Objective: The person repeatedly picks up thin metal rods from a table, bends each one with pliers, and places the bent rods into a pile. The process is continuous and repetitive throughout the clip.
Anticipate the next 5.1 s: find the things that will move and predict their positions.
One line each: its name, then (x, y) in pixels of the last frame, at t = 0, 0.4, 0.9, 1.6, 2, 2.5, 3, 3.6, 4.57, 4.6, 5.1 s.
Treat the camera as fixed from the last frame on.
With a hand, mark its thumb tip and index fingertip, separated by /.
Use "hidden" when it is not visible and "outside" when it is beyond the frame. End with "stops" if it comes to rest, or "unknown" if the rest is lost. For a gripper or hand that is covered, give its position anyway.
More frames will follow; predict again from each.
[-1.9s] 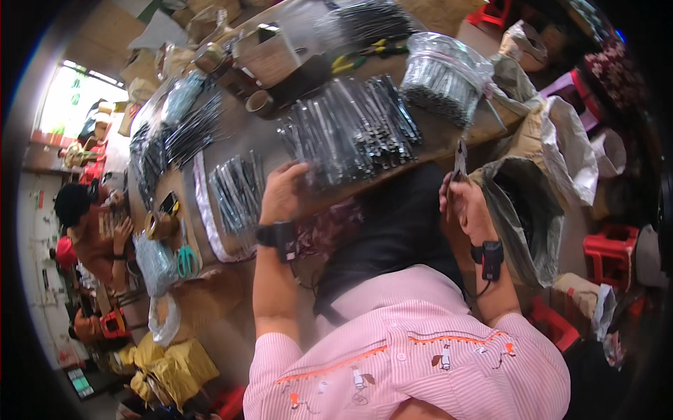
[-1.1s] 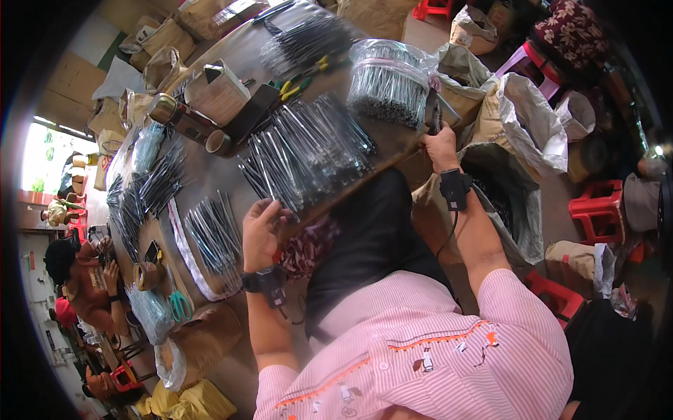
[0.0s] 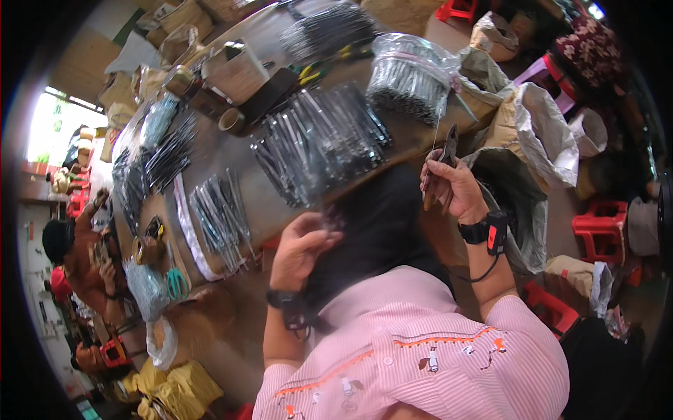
brown-handled pliers: (445, 161) (414, 177) (428, 167) (406, 180) (401, 183) (421, 188) (400, 208) (397, 202) (401, 188) (401, 187) (417, 182)
hinged flat metal rod: (313, 202) (344, 195) (340, 205) (364, 181) (354, 214) (399, 235) (403, 232) (367, 188) (238, 206) stops
thin silver wire rod: (434, 139) (405, 174) (385, 190) (376, 217) (377, 212) (383, 187) (389, 177) (386, 174) hidden hidden hidden
left hand: (324, 233)/(323, 218) (366, 223)/(360, 212) (359, 223)/(354, 214) (376, 223)/(377, 215) (372, 214)/(368, 215) (365, 211)/(370, 199) (364, 210)/(368, 199) (357, 217)/(353, 197) (270, 204)/(258, 199) (278, 199)/(266, 194) (303, 196)/(294, 192)
right hand: (433, 161)/(429, 157) (388, 189)/(392, 178) (400, 171)/(403, 161) (387, 190)/(387, 182) (381, 199)/(381, 189) (422, 216)/(400, 196) (410, 230)/(392, 194) (406, 218)/(394, 203) (406, 213)/(384, 190) (407, 213)/(384, 190) (422, 206)/(400, 187)

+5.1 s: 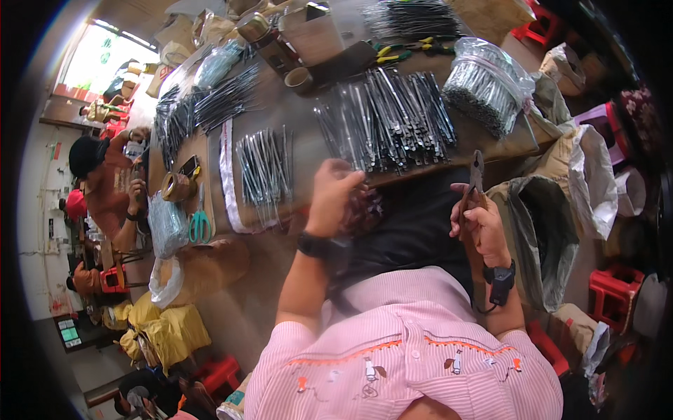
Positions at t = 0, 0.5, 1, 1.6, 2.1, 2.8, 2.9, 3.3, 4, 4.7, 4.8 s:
brown-handled pliers: (473, 189) (515, 172) (504, 137) (522, 159) (511, 179) (469, 190) (460, 190) (470, 183) (471, 190) (473, 186) (475, 185)
hinged flat metal rod: (341, 150) (346, 178) (361, 169) (341, 170) (363, 189) (406, 179) (404, 179) (422, 178) (429, 188) (400, 200) (399, 202)
thin silver wire rod: hidden hidden hidden (509, 131) (504, 153) (467, 185) (459, 182) (439, 199) (438, 214) (444, 197) (443, 197)
left hand: (358, 171)/(349, 165) (349, 204)/(346, 194) (365, 204)/(361, 191) (354, 210)/(351, 196) (375, 215)/(371, 206) (421, 212)/(417, 203) (419, 211)/(415, 202) (422, 233)/(425, 219) (428, 245)/(434, 226) (426, 215)/(421, 212) (425, 213)/(426, 209)
right hand: (472, 214)/(455, 189) (515, 174)/(508, 162) (494, 144)/(514, 134) (517, 149)/(512, 147) (499, 170)/(496, 167) (439, 199)/(444, 193) (430, 197)/(436, 189) (450, 187)/(448, 176) (453, 194)/(451, 187) (452, 187)/(451, 179) (456, 183)/(456, 174)

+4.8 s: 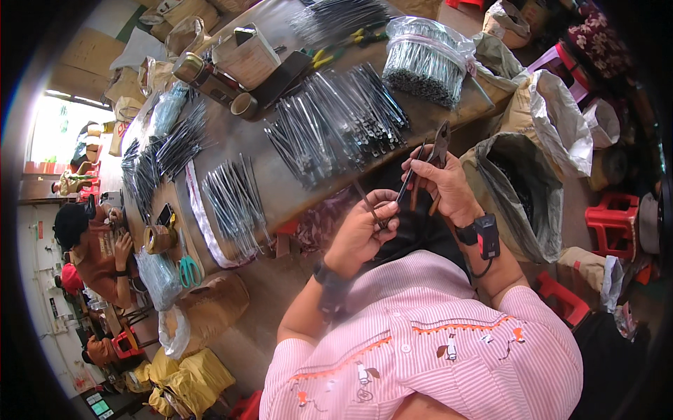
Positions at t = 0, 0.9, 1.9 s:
brown-handled pliers: (435, 160) (423, 166) (423, 166)
right hand: (416, 163)/(414, 155) (408, 163)/(406, 166) (411, 160)/(409, 161)

